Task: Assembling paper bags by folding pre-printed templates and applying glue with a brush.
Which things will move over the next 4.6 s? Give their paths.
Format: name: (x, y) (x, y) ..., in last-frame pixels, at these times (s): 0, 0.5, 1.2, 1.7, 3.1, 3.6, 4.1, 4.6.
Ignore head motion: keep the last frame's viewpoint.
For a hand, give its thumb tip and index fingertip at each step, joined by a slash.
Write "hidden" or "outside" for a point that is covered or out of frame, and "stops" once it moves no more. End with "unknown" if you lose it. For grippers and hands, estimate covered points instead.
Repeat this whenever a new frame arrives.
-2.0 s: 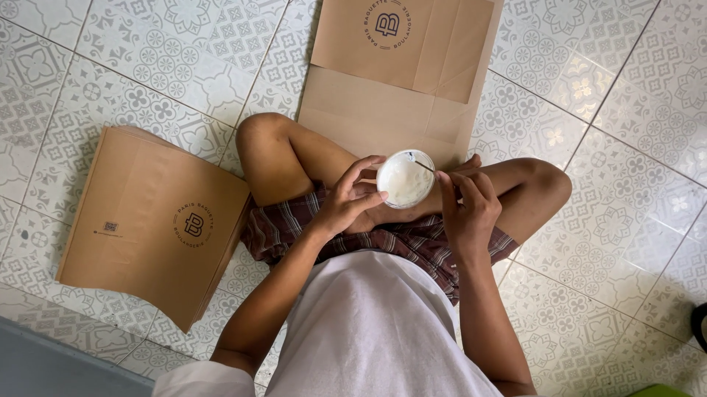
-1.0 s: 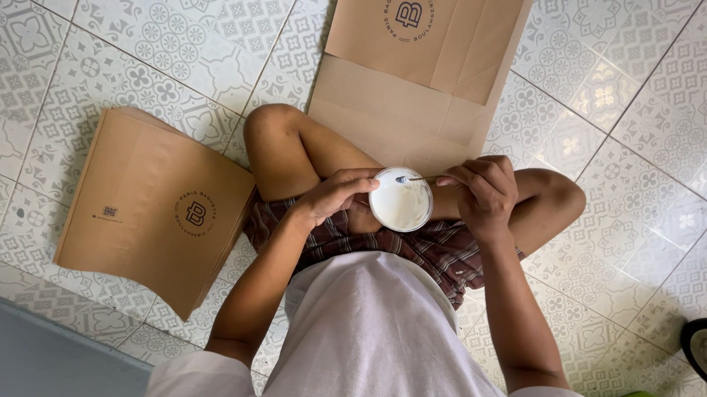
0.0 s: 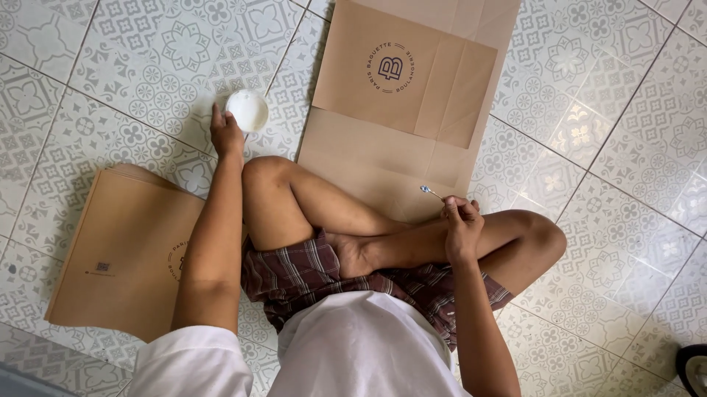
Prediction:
small glue brush: (436, 195) (430, 196) (429, 193) (433, 194) (359, 182) (362, 177) (362, 175) (353, 180)
brown printed paper bag template: (398, 116) (397, 116) (419, 87) (385, 129) stops
left hand: (226, 108)/(213, 101) (329, 117)/(303, 92) (352, 54)/(343, 51) (338, 167)/(312, 148) (338, 160)/(333, 152) stops
right hand: (449, 197)/(442, 201) (444, 198)/(439, 202) (441, 198)/(433, 198) (449, 199)/(442, 201) (371, 187)/(371, 186) (371, 184)/(373, 181) (369, 183)/(371, 184) (365, 186)/(366, 190)

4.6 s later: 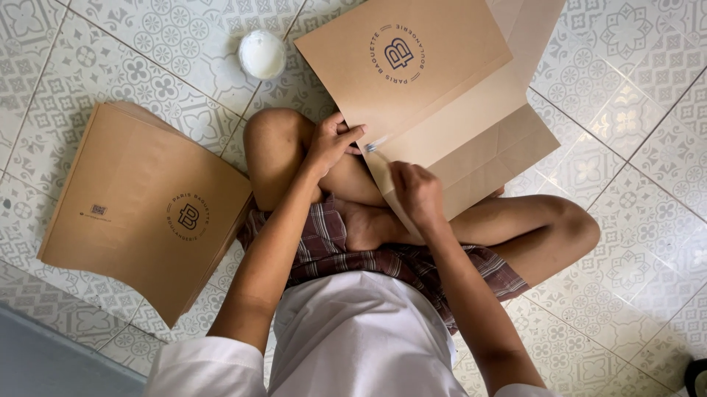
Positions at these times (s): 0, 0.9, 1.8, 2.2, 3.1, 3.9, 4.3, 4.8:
small glue brush: (382, 157) (397, 146) (398, 143) (424, 122) (446, 107) (438, 111) (474, 84) (482, 84)
brown printed paper bag template: (428, 104) (426, 104) (428, 103) (429, 99) (430, 94) (429, 96) (438, 81) (448, 74)
left hand: (365, 129)/(361, 121) (363, 130)/(360, 122) (362, 127)/(357, 117) (363, 125)/(357, 112) (362, 120)/(354, 106) (362, 121)/(353, 108) (365, 98)/(350, 81) (366, 81)/(356, 89)
right hand: (394, 165)/(394, 170) (408, 158)/(405, 159) (409, 151)/(410, 156) (438, 129)/(437, 134) (457, 113)/(456, 115) (451, 117)/(450, 117) (487, 90)/(488, 92) (492, 89)/(494, 92)

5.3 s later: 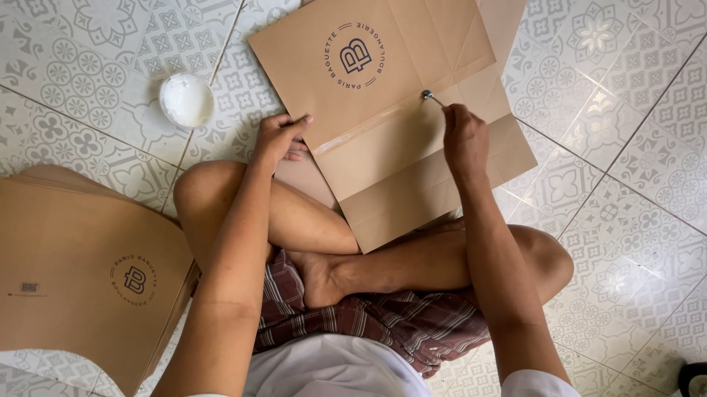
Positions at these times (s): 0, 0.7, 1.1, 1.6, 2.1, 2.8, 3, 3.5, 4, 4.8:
small glue brush: (437, 101) (423, 104) (427, 105) (439, 99) (432, 100) (424, 103) (448, 94) (404, 115) (365, 136) (390, 119)
right hand: (447, 107)/(448, 115) (433, 117)/(435, 120) (438, 117)/(438, 124) (447, 113)/(448, 120) (436, 114)/(439, 119) (435, 118)/(438, 119) (453, 110)/(457, 115) (410, 131)/(414, 133) (374, 148)/(378, 152) (393, 132)/(398, 136)

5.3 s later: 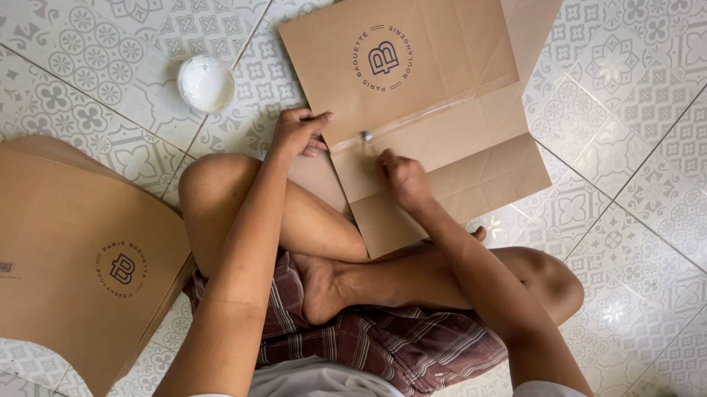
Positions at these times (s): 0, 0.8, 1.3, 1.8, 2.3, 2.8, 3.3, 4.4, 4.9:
small glue brush: (373, 148) (367, 147) (410, 128) (478, 104) (478, 105) (473, 110) (470, 110) (482, 111) (490, 108)
brown printed paper bag template: (414, 108) (416, 106) (413, 107) (380, 109) (392, 109) (393, 110) stops
left hand: (331, 116)/(322, 124) (329, 115)/(319, 123) (328, 114)/(317, 123) (293, 101)/(280, 93) (303, 101)/(296, 94) (305, 100)/(298, 100) stops
right hand: (379, 165)/(384, 166) (375, 163)/(381, 164) (416, 141)/(422, 146) (482, 121)/(482, 125) (483, 121)/(481, 123) (477, 125)/(476, 130) (476, 126)/(468, 134) (486, 124)/(492, 119) (497, 122)/(494, 122)

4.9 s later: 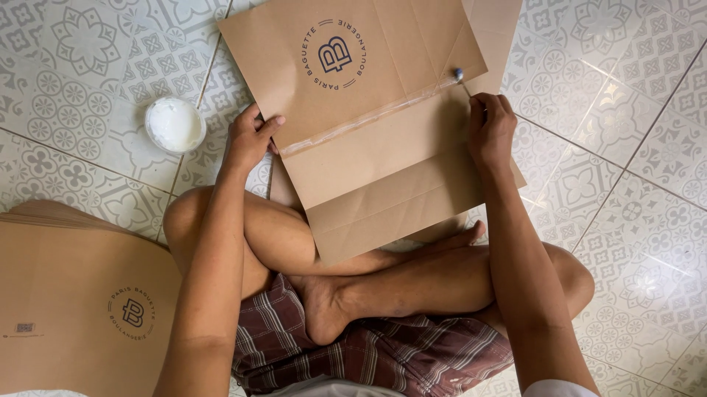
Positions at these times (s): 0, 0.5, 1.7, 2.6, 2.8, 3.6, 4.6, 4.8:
small glue brush: (465, 87) (454, 92) (444, 99) (472, 86) (473, 87) (478, 82) (482, 86) (474, 87)
left hand: (282, 118)/(274, 118) (280, 119)/(274, 118) (278, 120)/(271, 112) (270, 114)/(246, 85) stops
right hand: (475, 100)/(472, 101) (458, 109)/(459, 108) (453, 117)/(453, 115) (482, 99)/(483, 95) (483, 100)/(484, 96) (489, 96)/(483, 95) (493, 95)/(489, 95) (484, 96)/(480, 96)

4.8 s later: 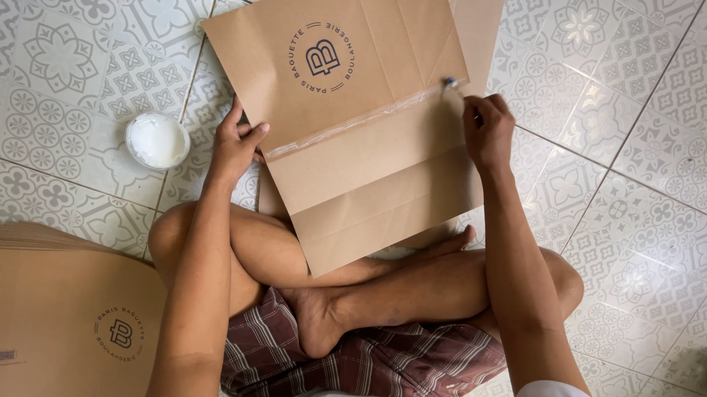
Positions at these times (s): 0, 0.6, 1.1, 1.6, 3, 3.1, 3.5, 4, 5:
small glue brush: (460, 94) (468, 88) (453, 99) (462, 94) (470, 93) (467, 94) (471, 91) (473, 91) (445, 103)
right hand: (469, 102)/(465, 102) (477, 98)/(472, 98) (462, 108)/(459, 109) (469, 108)/(464, 108) (474, 106)/(474, 102) (472, 107)/(470, 103) (477, 105)/(469, 103) (478, 102)/(478, 100) (450, 115)/(447, 114)

